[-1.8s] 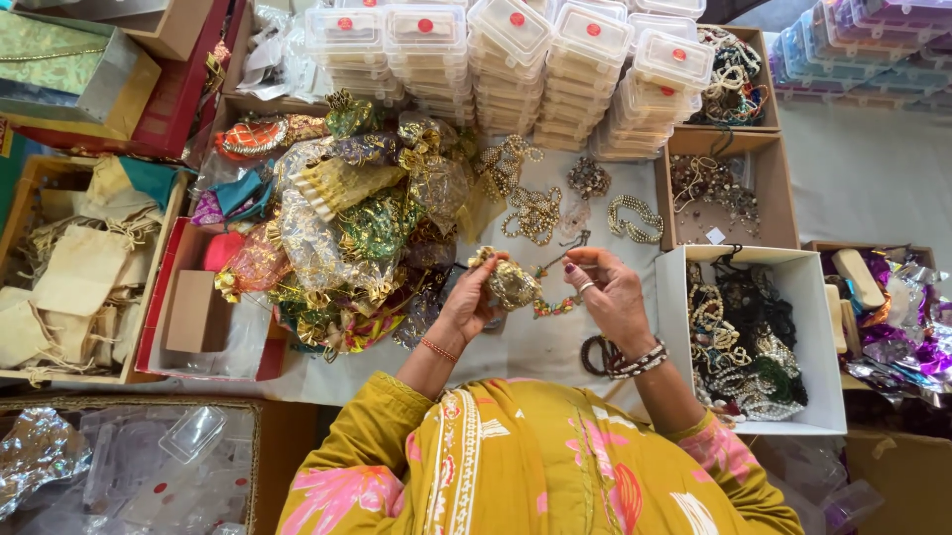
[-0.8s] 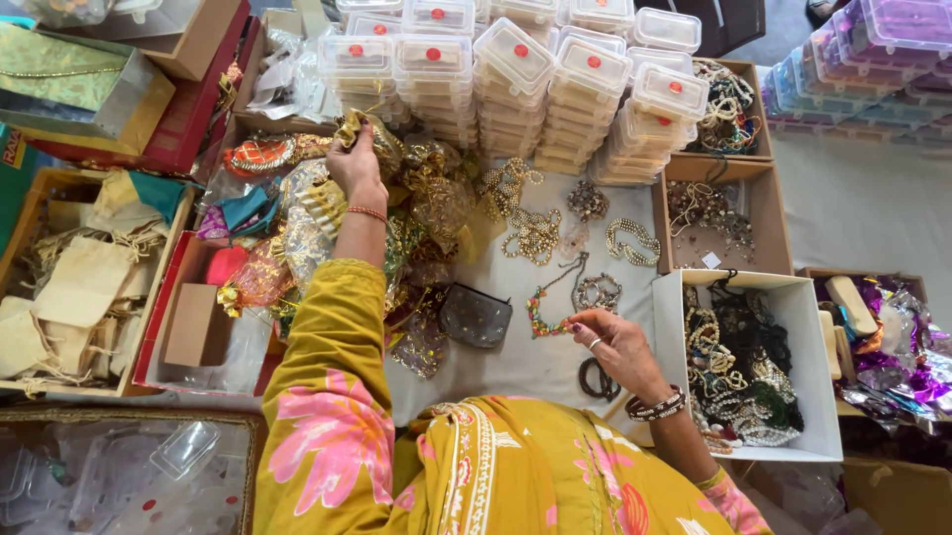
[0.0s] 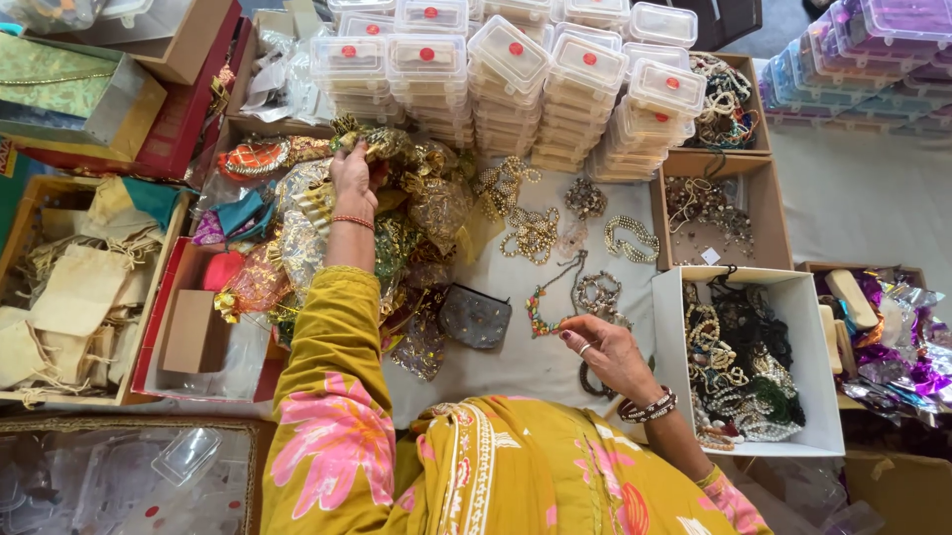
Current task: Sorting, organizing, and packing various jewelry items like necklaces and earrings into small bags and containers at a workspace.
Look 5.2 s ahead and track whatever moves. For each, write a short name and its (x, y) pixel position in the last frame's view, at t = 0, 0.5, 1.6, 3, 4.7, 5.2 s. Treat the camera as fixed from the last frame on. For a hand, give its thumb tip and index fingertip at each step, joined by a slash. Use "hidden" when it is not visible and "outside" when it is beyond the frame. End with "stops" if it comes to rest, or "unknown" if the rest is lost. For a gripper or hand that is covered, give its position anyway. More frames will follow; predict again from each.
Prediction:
shiny gold drawstring pouch: (381, 144) (387, 151) (467, 193) (538, 342) (394, 137) (401, 144)
left hand: (364, 141)/(363, 140) (364, 156)/(346, 144) (435, 168)/(448, 165) (546, 363)/(556, 333) (396, 146)/(392, 136) unknown
right hand: (567, 337)/(563, 328) (565, 341)/(562, 331) (572, 325)/(568, 313) (575, 329)/(566, 336) (569, 349)/(563, 341) (719, 517)/(703, 506)

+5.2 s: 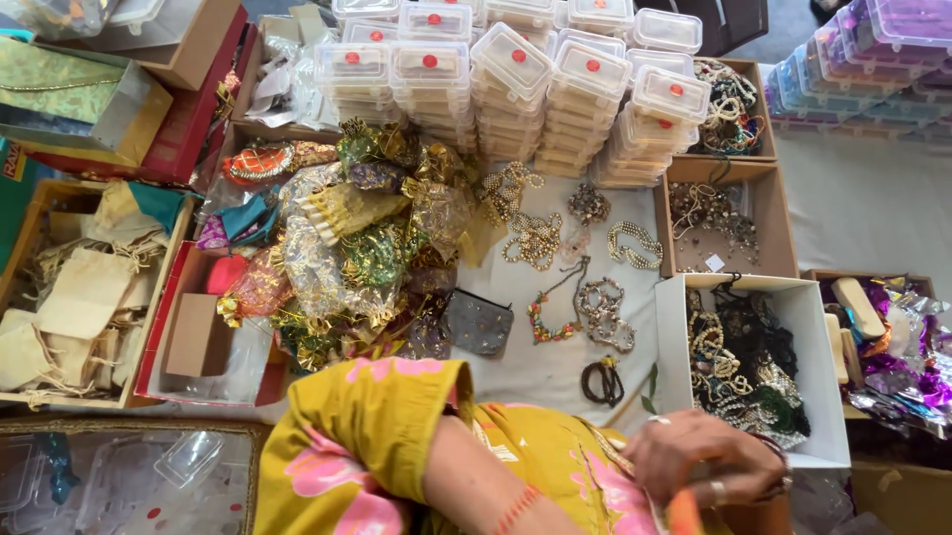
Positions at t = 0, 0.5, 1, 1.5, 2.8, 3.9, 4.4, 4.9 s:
pale yellow organza pouch: (479, 239) (479, 239) (479, 239) (479, 239) (479, 239) (519, 244) (529, 284) (509, 300)
right hand: (697, 512)/(684, 501) (846, 525)/(819, 526) (814, 527)/(790, 516) (822, 516)/(799, 509) (649, 368)/(658, 353) (584, 323)/(591, 312) (539, 307)/(536, 308) (579, 287)/(575, 278)

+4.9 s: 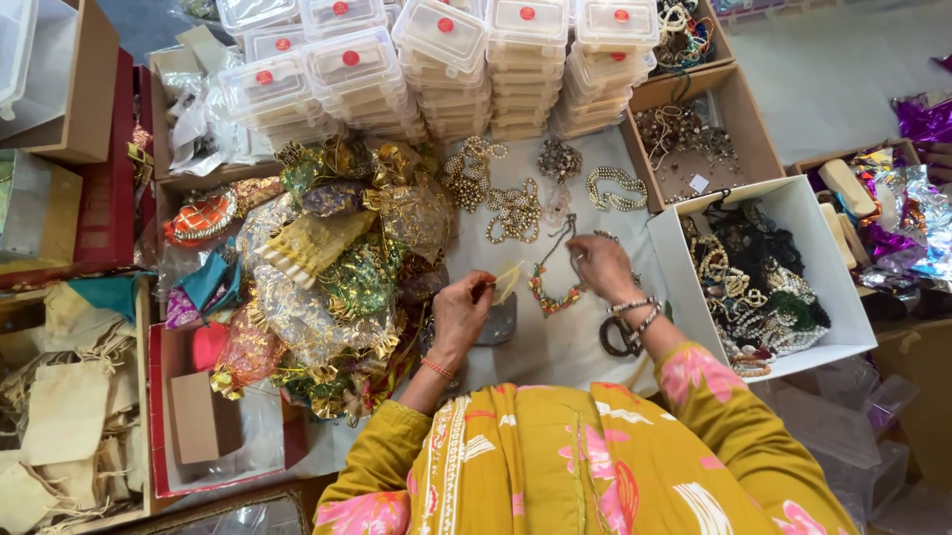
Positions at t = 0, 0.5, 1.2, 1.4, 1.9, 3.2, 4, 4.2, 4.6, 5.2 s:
pale yellow organza pouch: (506, 282) (498, 285) (483, 274) (487, 271) (496, 286) (504, 292) (499, 296) (492, 294) (376, 173) (377, 167)
small pinkish jewelry piece: (558, 202) (558, 207) (558, 215) (548, 221) (501, 279) hidden hidden hidden hidden hidden
left hand: (492, 286)/(492, 278) (482, 290)/(482, 282) (474, 289)/(481, 279) (479, 284)/(483, 269) (498, 289)/(497, 272) (515, 298)/(509, 271) (501, 299)/(500, 288) (485, 283)/(482, 280) (349, 172)/(354, 168) (339, 212)/(328, 194)
right hand: (574, 252)/(567, 244) (557, 221)/(551, 189) (556, 211)/(554, 203) (550, 220)/(547, 209) (503, 284)/(499, 267) (516, 287)/(517, 289) (528, 267)/(524, 271) (537, 261)/(532, 256) (537, 270)/(529, 269) (553, 276)/(545, 275)

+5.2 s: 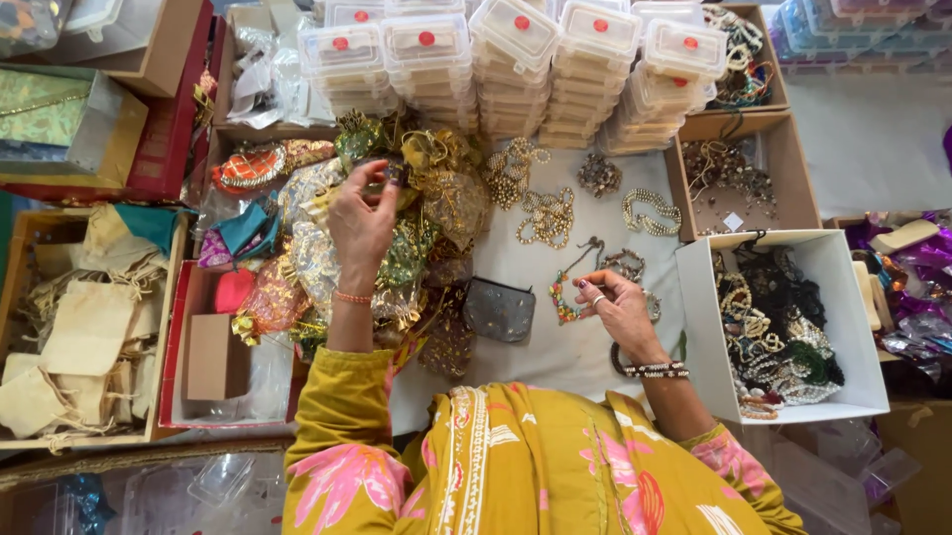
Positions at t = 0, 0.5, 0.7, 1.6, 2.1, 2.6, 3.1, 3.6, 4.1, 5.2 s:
teal fabric pouch: (244, 229) (244, 229) (244, 229) (223, 204) (525, 274) (535, 298) stops
left hand: (389, 188)/(382, 169) (453, 261)/(454, 241) (326, 216)/(321, 199) (200, 207)/(207, 212) (496, 265)/(500, 260) (535, 301)/(533, 300) (526, 306)/(521, 294) (535, 312)/(543, 303) (526, 311)/(535, 301) (523, 308)/(529, 296)
right hand: (585, 285)/(577, 283) (552, 312)/(548, 310) (556, 313)/(552, 311) (561, 310)/(556, 308) (552, 284)/(543, 286) (543, 312)/(538, 313) (562, 307)/(556, 309) (554, 320)/(553, 319) (619, 303)/(625, 275) (646, 293)/(645, 288)

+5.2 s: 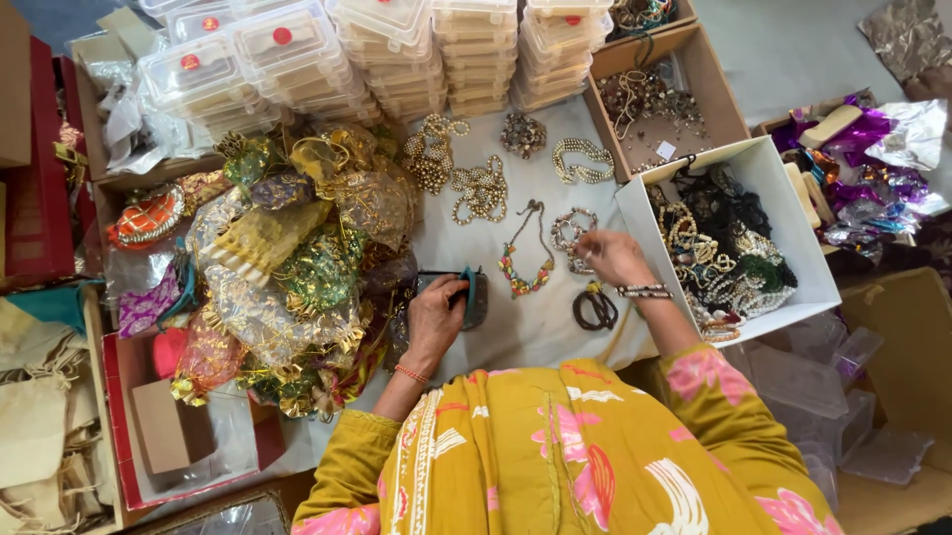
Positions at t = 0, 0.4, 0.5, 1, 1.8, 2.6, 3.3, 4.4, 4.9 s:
teal fabric pouch: (472, 288) (480, 282) (483, 283) (487, 285) (473, 284) (461, 280) (452, 274) (451, 254) (470, 250)
coiled black cord necklace: (595, 309) (584, 308) (581, 309) (548, 293) (482, 301) (500, 308) (491, 305) (487, 273) (493, 276)
left hand: (462, 295)/(466, 282) (481, 295)/(483, 281) (483, 293)/(486, 280) (486, 297)/(489, 285) (476, 306)/(475, 278) (477, 304)/(484, 276) (480, 299)/(488, 270) (480, 281)/(487, 254) (475, 277)/(478, 245)
right hand: (583, 250)/(582, 244) (576, 324)/(580, 296) (575, 325)/(576, 300) (545, 291)/(548, 270) (492, 311)/(474, 295) (503, 294)/(505, 276) (487, 287)/(490, 283) (484, 272)/(488, 267) (488, 260)/(489, 239)

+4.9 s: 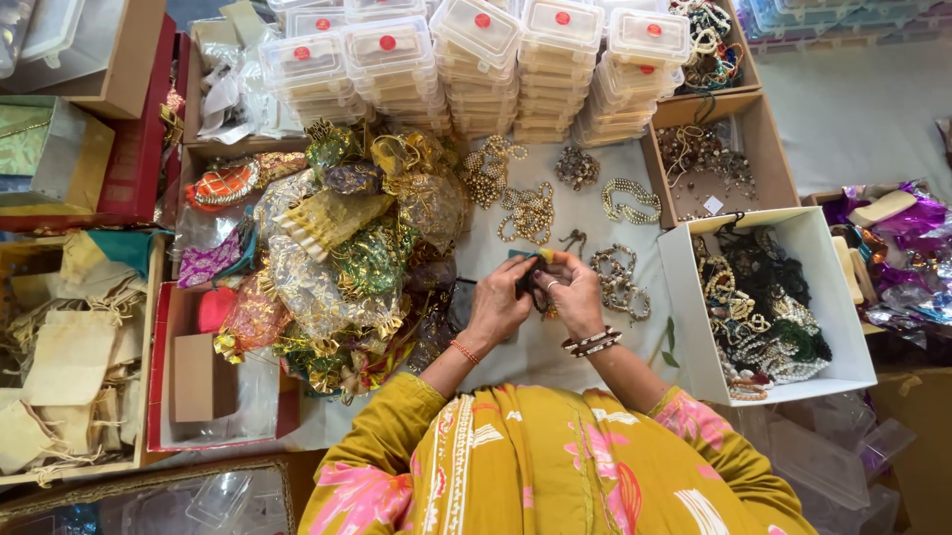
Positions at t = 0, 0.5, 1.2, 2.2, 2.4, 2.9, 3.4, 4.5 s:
teal fabric pouch: (522, 262) (517, 269) (518, 273) (538, 272) (549, 280) (531, 292) (530, 294) (511, 289)
left hand: (524, 288)/(532, 258) (519, 283)/(520, 252) (521, 296)/(530, 267) (526, 300)/(541, 267) (537, 313)/(558, 282) (516, 302)/(531, 279) (541, 297)/(539, 280) (511, 282)/(511, 273)
right hand: (537, 275)/(541, 255) (530, 301)/(527, 267) (538, 290)/(542, 278) (536, 286)/(557, 267) (540, 290)/(559, 264) (552, 275)/(553, 269) (552, 273)/(554, 273) (564, 266)/(563, 264)

